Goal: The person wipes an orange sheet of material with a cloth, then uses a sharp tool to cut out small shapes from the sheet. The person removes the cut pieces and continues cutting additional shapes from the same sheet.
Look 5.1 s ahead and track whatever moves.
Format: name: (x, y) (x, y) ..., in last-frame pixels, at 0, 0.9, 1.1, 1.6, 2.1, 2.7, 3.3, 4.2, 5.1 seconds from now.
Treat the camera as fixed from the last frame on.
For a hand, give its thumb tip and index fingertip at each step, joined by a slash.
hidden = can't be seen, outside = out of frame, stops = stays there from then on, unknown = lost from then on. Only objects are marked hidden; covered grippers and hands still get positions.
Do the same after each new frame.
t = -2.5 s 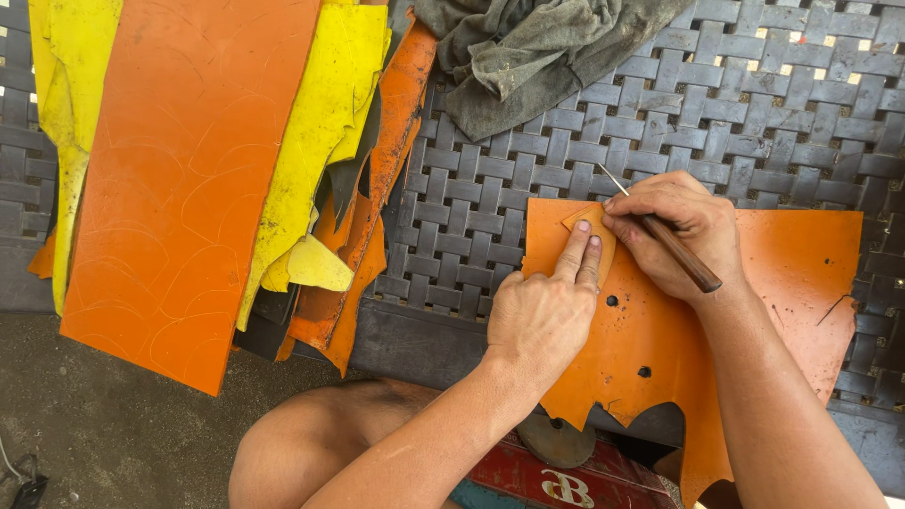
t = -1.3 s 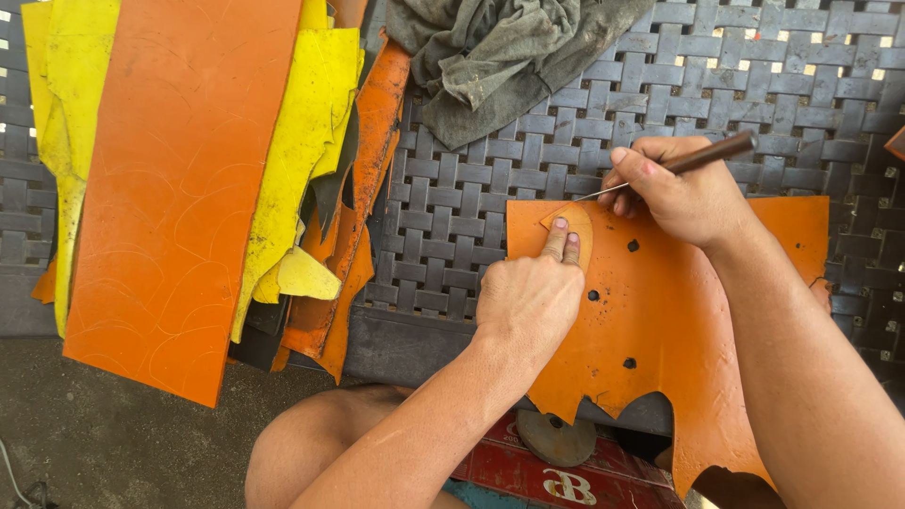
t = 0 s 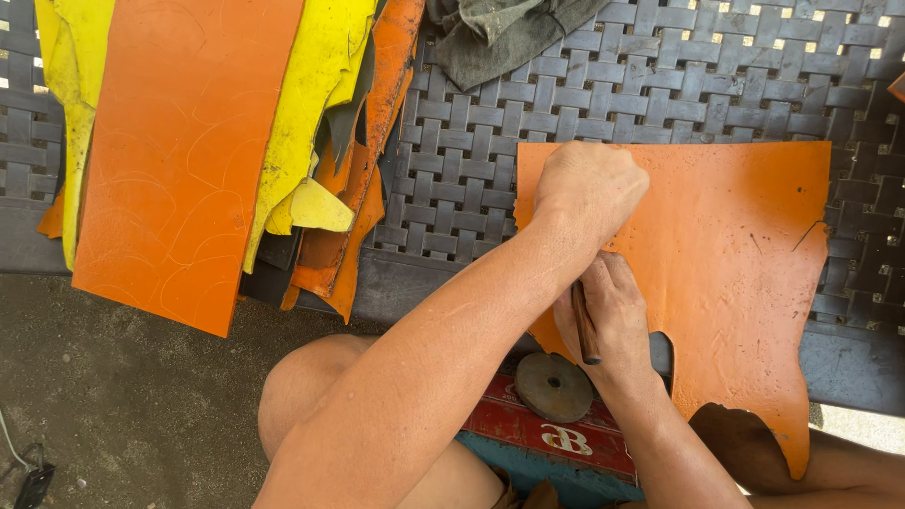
awl with brown wooden handle: (581, 311) (804, 145) (648, 131) (572, 138) (550, 144) (604, 72) (593, 57) (732, 277) (668, 264)
small curved orange template piece: hidden (574, 162) (578, 201) (582, 207) (588, 210) (589, 191) (585, 187) (565, 270) (620, 197)
left hand: (588, 200)/(591, 202) (601, 212)/(611, 213) (617, 208)/(616, 211) (616, 200)/(609, 207) (634, 218)/(625, 202) (626, 210)/(607, 178) (624, 206)/(604, 182) (530, 257)/(553, 243) (618, 240)/(611, 194)
right hand: (560, 277)/(570, 252) (836, 149)/(783, 144) (581, 118)/(588, 131) (531, 169)/(560, 191) (539, 176)/(561, 179) (559, 82)/(575, 113) (593, 96)/(611, 96) (716, 229)/(716, 239) (619, 251)/(643, 228)

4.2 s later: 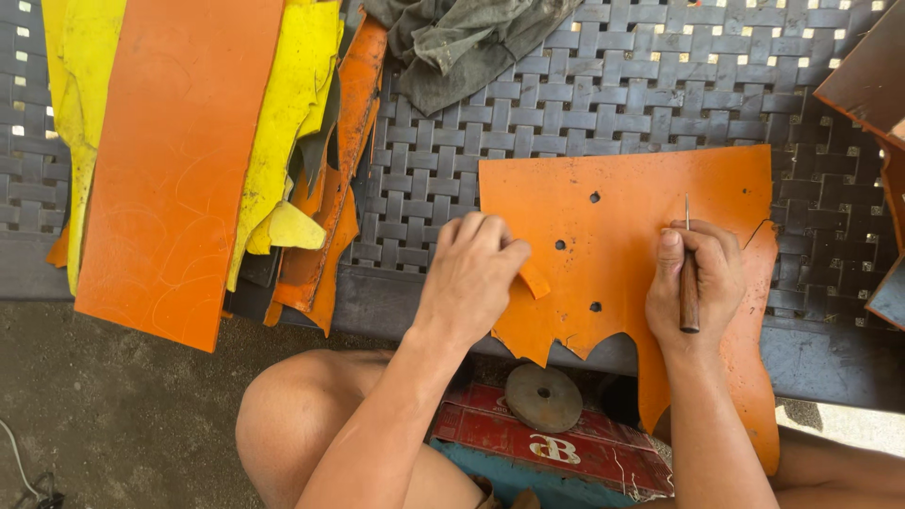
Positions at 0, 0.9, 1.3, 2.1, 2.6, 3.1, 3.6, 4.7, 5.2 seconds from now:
awl with brown wooden handle: (689, 276) (629, 266) (632, 266) (654, 257) (632, 262) (607, 243) (636, 241) (630, 261) (629, 260)
small curved orange template piece: (530, 276) (580, 205) (585, 205) (615, 201) (588, 208) (584, 207) (580, 202) (574, 208) (572, 208)
left hand: (497, 265)/(518, 251) (579, 245)/(571, 202) (558, 232)/(568, 196) (582, 229)/(581, 170) (565, 242)/(565, 191) (543, 225)/(552, 177) (530, 215)/(547, 174) (545, 217)/(563, 179) (534, 221)/(551, 178)
right hand: (669, 231)/(672, 240) (583, 256)/(604, 233) (583, 256)/(606, 234) (609, 247)/(630, 227) (585, 255)/(606, 233) (556, 252)/(598, 209) (600, 228)/(610, 207) (581, 255)/(603, 231) (581, 255)/(601, 232)

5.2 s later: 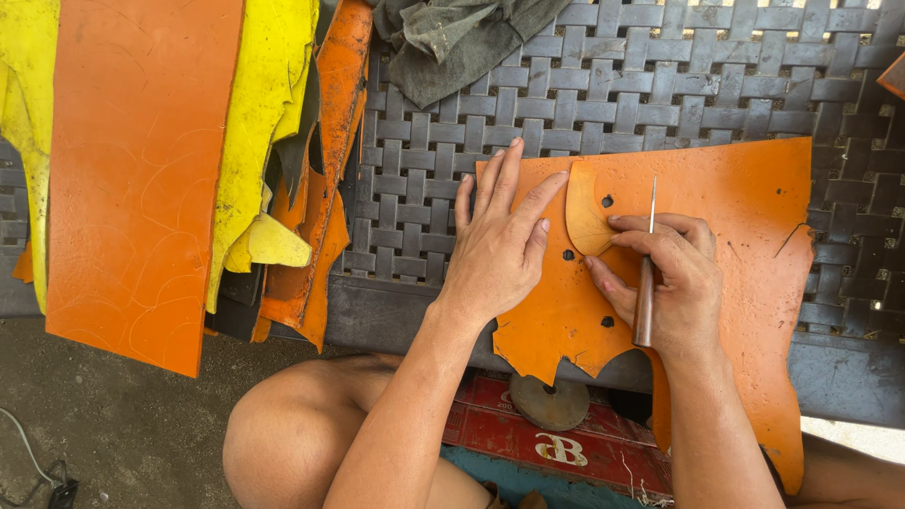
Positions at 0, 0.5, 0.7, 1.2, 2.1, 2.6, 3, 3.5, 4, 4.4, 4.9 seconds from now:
awl with brown wooden handle: (648, 273) (645, 272) (643, 270) (643, 269) (643, 265) (666, 264) (657, 262) (655, 265) (643, 270) stops
small curved orange template piece: (584, 211) (584, 211) (584, 209) (585, 209) (582, 202) (553, 169) (546, 152) (518, 176) (575, 205) (584, 203) (587, 200)
left hand: (541, 224)/(561, 175) (565, 234)/(576, 200) (565, 235)/(576, 197) (568, 234)/(577, 195) (589, 240)/(564, 148) (533, 200)/(541, 186) (600, 183)/(519, 160) (532, 212)/(526, 229) (567, 226)/(558, 181) (574, 225)/(574, 197) (578, 234)/(583, 207)
right hand: (593, 264)/(616, 242) (591, 263)/(613, 241) (589, 264)/(614, 240) (589, 262)/(613, 238) (592, 259)/(615, 241) (610, 238)/(649, 241) (612, 241)/(638, 244) (613, 242)/(636, 244) (592, 256)/(619, 247) stops

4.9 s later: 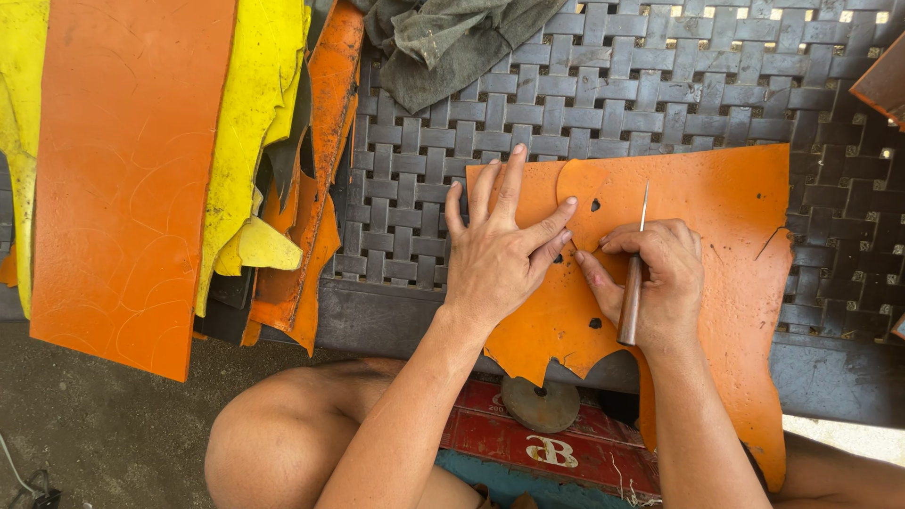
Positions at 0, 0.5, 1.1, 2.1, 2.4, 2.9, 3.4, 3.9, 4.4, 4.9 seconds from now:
awl with brown wooden handle: (635, 271) (634, 273) (634, 274) (641, 279) (639, 280) (634, 280) (732, 199) (680, 112) (713, 126) (673, 231)
small curved orange template piece: (577, 206) (576, 208) (576, 208) (579, 212) (578, 212) (576, 215) (573, 193) (578, 186) stops
left hand: (568, 240)/(573, 213) (567, 240)/(574, 217) (567, 242)/(570, 218) (534, 230)/(569, 212) (548, 225)/(566, 214) (564, 231)/(565, 210) (556, 232)/(551, 230) (563, 236)/(551, 233) stops
right hand: (582, 259)/(610, 251) (581, 261)/(609, 252) (581, 262)/(609, 255) (601, 263)/(614, 257) (601, 263)/(613, 257) (588, 258)/(609, 258) (693, 151)/(653, 166) (621, 105)/(607, 139) (661, 124)/(656, 157) (648, 184)/(634, 200)

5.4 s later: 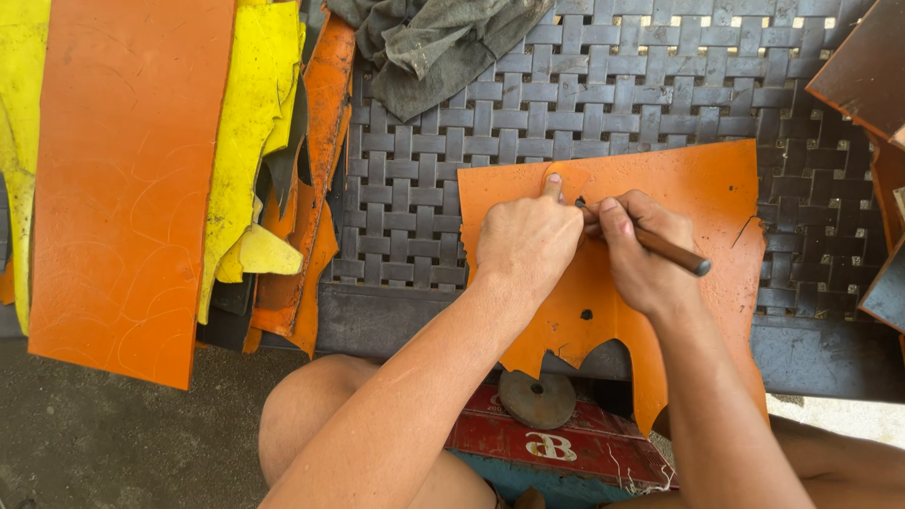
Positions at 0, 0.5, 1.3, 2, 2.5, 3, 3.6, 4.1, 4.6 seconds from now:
awl with brown wooden handle: (646, 238) (661, 293) (629, 307) (678, 313) (578, 318) (829, 160) (507, 189) (519, 114) (586, 183)
small curved orange template piece: (561, 191) (566, 174) (556, 171) (557, 167) (550, 180) (543, 193) (549, 205) (553, 214) (535, 244)
left hand: (553, 230)/(541, 237) (558, 219)/(558, 223) (556, 226)/(559, 227) (565, 217)/(567, 227) (570, 204)/(577, 207) (579, 207)/(578, 205) (575, 197)/(572, 193) (569, 201)/(566, 180) (569, 299)/(549, 275)
right hand: (605, 202)/(592, 215) (621, 254)/(606, 262) (608, 253)/(593, 262) (643, 267)/(619, 275) (557, 275)/(561, 272) (782, 201)/(771, 208) (495, 219)/(518, 216) (495, 140)/(519, 143) (824, 158)/(814, 165)

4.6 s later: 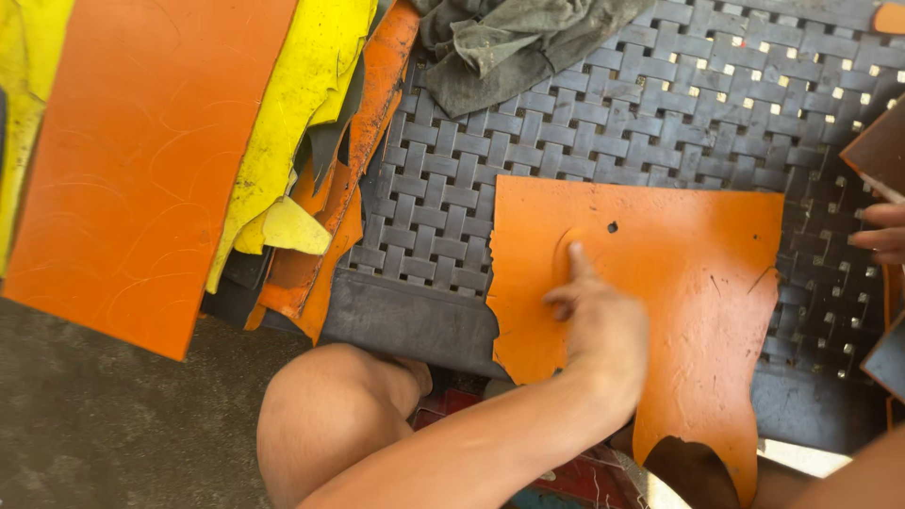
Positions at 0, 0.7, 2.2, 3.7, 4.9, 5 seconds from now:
awl with brown wooden handle: (632, 209) (714, 321) (669, 342) (658, 306) stops
small curved orange template piece: (567, 262) (525, 325) (615, 272) (615, 243) (630, 239) (630, 238)
jagged orange sheet with holes: (636, 290) (620, 296) stops
left hand: (596, 320)/(576, 294) (492, 297)/(512, 291) (604, 298)/(595, 252) (497, 223)/(483, 187) (608, 276)/(622, 230) (608, 276)/(619, 230)
right hand: (866, 220)/(852, 225) (690, 295)/(711, 289) (652, 303)/(653, 281) (617, 293)/(635, 266) stops

